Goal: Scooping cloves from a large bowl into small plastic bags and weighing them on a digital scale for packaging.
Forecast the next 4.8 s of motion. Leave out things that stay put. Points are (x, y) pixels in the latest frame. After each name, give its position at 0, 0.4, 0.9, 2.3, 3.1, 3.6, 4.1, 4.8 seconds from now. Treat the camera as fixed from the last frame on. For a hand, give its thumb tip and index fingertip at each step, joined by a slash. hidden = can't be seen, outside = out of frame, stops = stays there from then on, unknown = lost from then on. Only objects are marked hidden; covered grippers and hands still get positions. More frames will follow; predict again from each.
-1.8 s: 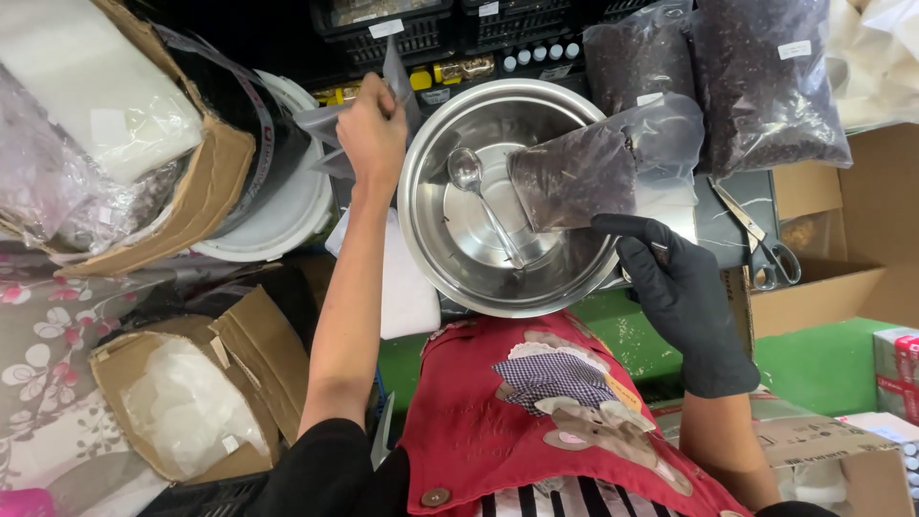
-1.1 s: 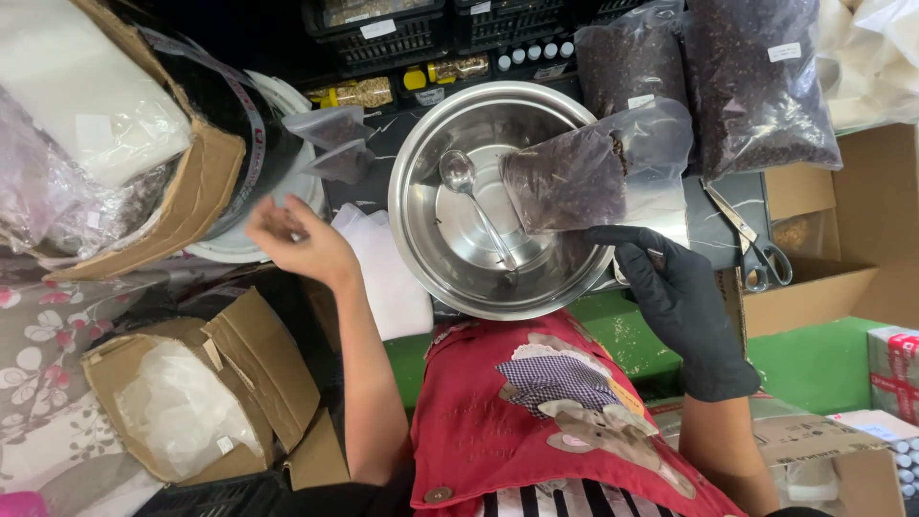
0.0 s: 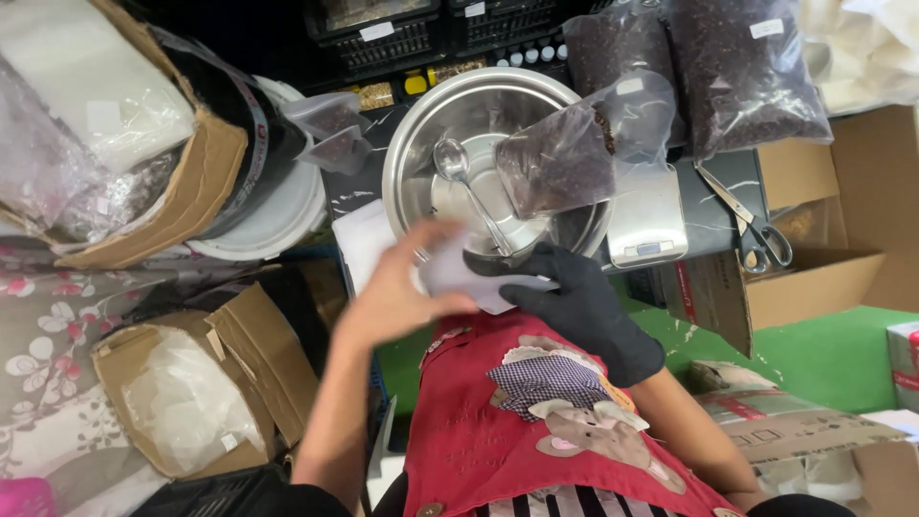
small filled plastic bags of cloves: (332, 132) (340, 140) (440, 136) hidden hidden hidden hidden hidden
small translucent plastic pouch: (471, 276) (547, 249) (729, 341) (828, 234) (525, 214) (450, 143) (464, 156) (565, 194)
long-handled metal spoon: (613, 270) (627, 292) (829, 379) hidden (586, 291) (535, 219) (577, 190) (665, 213)
left hand: (485, 311)/(463, 227) (340, 126)/(308, 127) (397, 145)/(378, 154) (817, 298)/(804, 305) (567, 278)/(551, 300) (469, 226)/(469, 231) (557, 228)/(531, 169) (485, 184)/(487, 189)
right hand: (500, 291)/(508, 274) (585, 295)/(594, 299) (795, 376)/(776, 368) (805, 299)/(828, 254) (573, 279)/(598, 286) (512, 195)/(531, 222) (514, 175)/(513, 174) (592, 184)/(607, 220)

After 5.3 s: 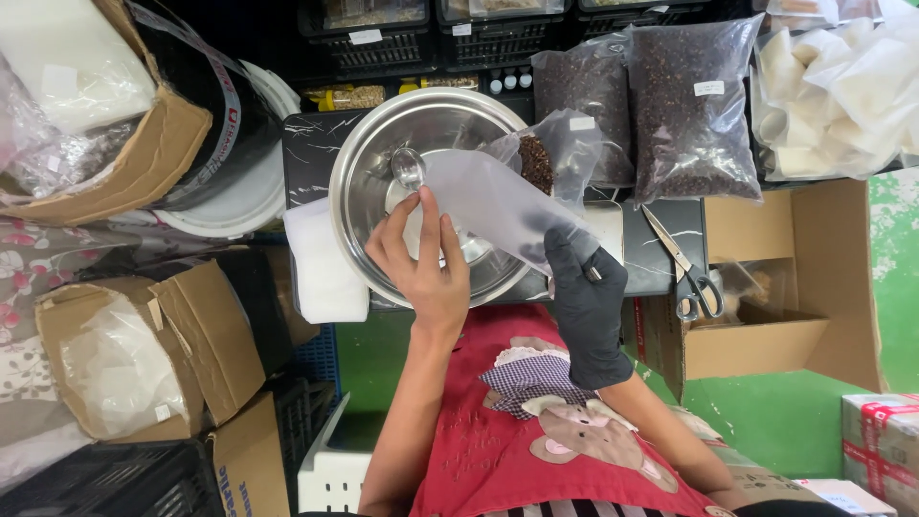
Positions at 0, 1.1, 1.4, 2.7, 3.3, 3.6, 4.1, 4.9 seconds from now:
small translucent plastic pouch: (500, 204) (545, 232) (564, 249) (492, 265) (485, 261) (488, 263) (492, 260) (477, 269)
long-handled metal spoon: (592, 273) (644, 272) hidden (623, 184) (606, 179) (573, 164) (584, 190) (608, 166)
left hand: (438, 213)/(431, 190) (474, 231)/(475, 232) (440, 248)/(428, 239) (446, 229)/(484, 224) (430, 218)/(474, 211) (434, 218)/(476, 212) (442, 216)/(485, 213) (454, 225)/(469, 214)
right hand: (553, 233)/(547, 254) (580, 242)/(575, 259) (605, 264)/(609, 288) (602, 190)/(584, 164) (585, 183)/(576, 164) (581, 188)/(584, 176) (579, 176)/(578, 183) (633, 144)/(628, 156)

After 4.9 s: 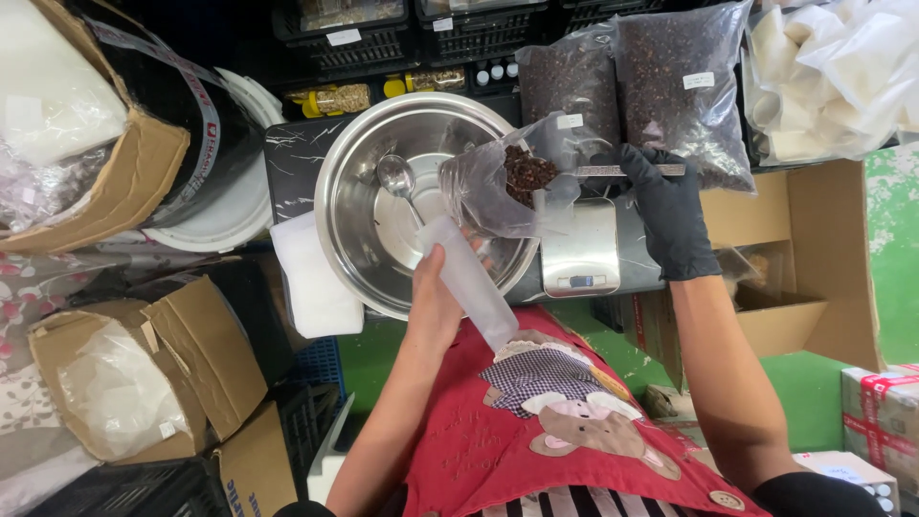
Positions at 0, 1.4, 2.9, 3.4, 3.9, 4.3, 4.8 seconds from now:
small translucent plastic pouch: (468, 281) (446, 204) (442, 208) (444, 204) (462, 204) (467, 209) (455, 218)
long-handled metal spoon: (596, 171) (627, 165) (590, 177) (620, 168) (638, 168) (524, 225) (608, 178)
left hand: (442, 240)/(457, 225) (467, 229)/(434, 175) (462, 232)/(425, 177) (474, 233)/(429, 167) (490, 233)/(449, 166) (504, 243)/(449, 166) (476, 238)/(443, 189)
right hand: (619, 148)/(616, 160) (617, 174)/(621, 142) (618, 165)/(613, 170) (662, 133)/(654, 146) (695, 129)/(698, 133) (520, 205)/(527, 215) (626, 161)/(630, 164)

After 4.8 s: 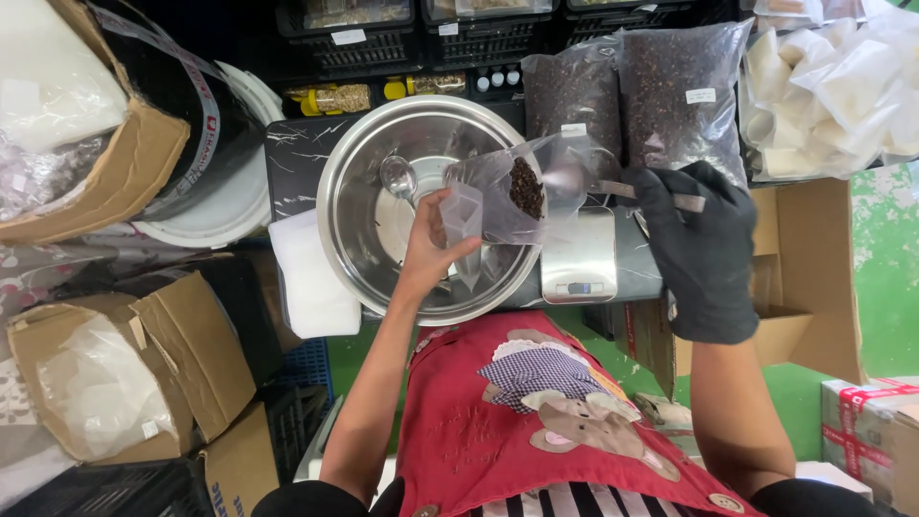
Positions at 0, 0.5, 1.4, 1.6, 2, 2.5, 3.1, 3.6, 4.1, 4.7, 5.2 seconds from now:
small translucent plastic pouch: (462, 221) (465, 223) (465, 225) (464, 226) (463, 220) (474, 217) (500, 221) (483, 217) (477, 235) stops
long-handled metal spoon: (620, 188) (563, 210) (548, 197) (543, 199) (599, 184) (653, 187) (579, 237) (609, 196) (578, 208) (556, 208) (581, 194)
left hand: (483, 243)/(450, 192) (483, 242)/(452, 193) (484, 247)/(450, 196) (483, 247)/(449, 195) (491, 250)/(444, 194) (504, 247)/(462, 182) (532, 259)/(485, 182) (519, 249)/(471, 184) (497, 261)/(463, 205) stops
right hand: (639, 172)/(642, 174) (556, 209)/(551, 195) (566, 181)/(557, 203) (565, 181)/(556, 209) (658, 183)/(632, 206) (722, 184)/(722, 196) (620, 223)/(595, 227) (640, 222)/(634, 214) (563, 195)/(553, 177) (576, 194)/(571, 208) (622, 170)/(595, 198)

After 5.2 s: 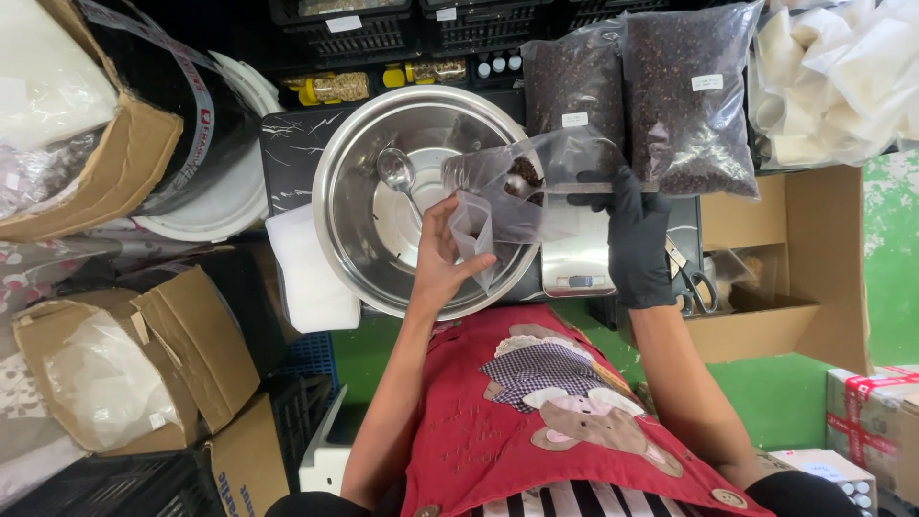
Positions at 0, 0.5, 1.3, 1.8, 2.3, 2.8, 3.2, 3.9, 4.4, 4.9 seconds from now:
small translucent plastic pouch: (472, 230) (460, 219) (496, 206) (470, 225) (473, 227) (467, 224) (467, 220) (486, 214) (473, 216) (465, 226)
long-handled metal spoon: (577, 188) (611, 181) (544, 241) (589, 200) (556, 206) (580, 195) (617, 191) (625, 198) (559, 226) (561, 210)
left hand: (494, 259)/(455, 205) (495, 249)/(445, 186) (533, 240)/(476, 168) (495, 251)/(453, 201) (495, 253)/(454, 202) (492, 248)/(448, 202) (502, 247)/(453, 187) (518, 249)/(472, 177) (510, 245)/(456, 180) (496, 248)/(449, 193)
right hand: (619, 163)/(592, 192) (664, 166)/(643, 186) (566, 273)/(554, 250) (590, 191)/(594, 184) (572, 185)/(562, 198) (616, 182)/(593, 184) (659, 175)/(643, 183) (684, 161)/(643, 191) (579, 238)/(578, 229) (548, 204)/(579, 194)

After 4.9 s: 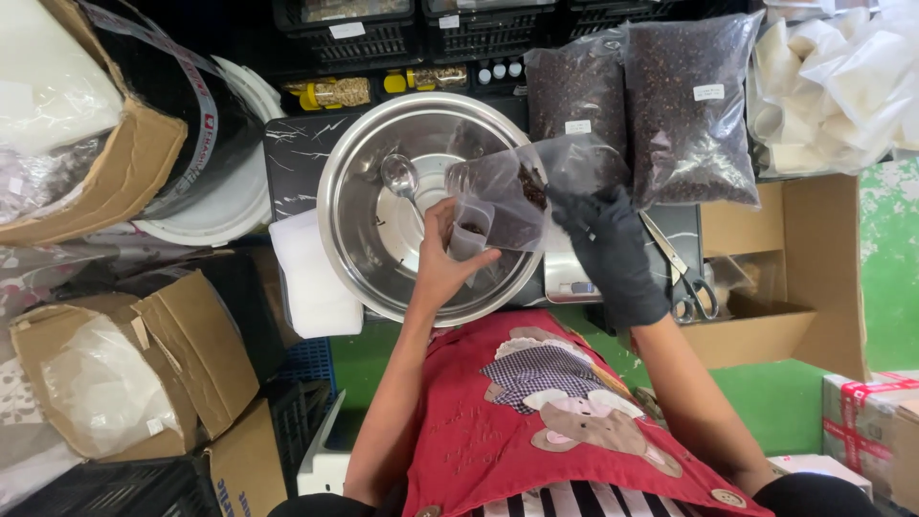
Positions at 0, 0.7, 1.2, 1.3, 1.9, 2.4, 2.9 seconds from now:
small translucent plastic pouch: (471, 231) (474, 233) (471, 242) (469, 244) (469, 237) (494, 223) (474, 237)
long-handled metal spoon: (567, 215) (553, 227) (599, 204) (610, 200) (671, 199) (558, 252) (631, 212)
left hand: (502, 253)/(455, 198) (504, 257)/(457, 202) (501, 264)/(456, 210) (497, 267)/(453, 214) (499, 264)/(454, 204) (531, 255)/(473, 185) (506, 256)/(455, 204)
right hand: (555, 209)/(585, 201) (579, 215)/(572, 216) (643, 192)/(631, 203) (658, 190)/(647, 202) (744, 181)/(715, 186) (580, 256)/(578, 254) (676, 195)/(660, 207)

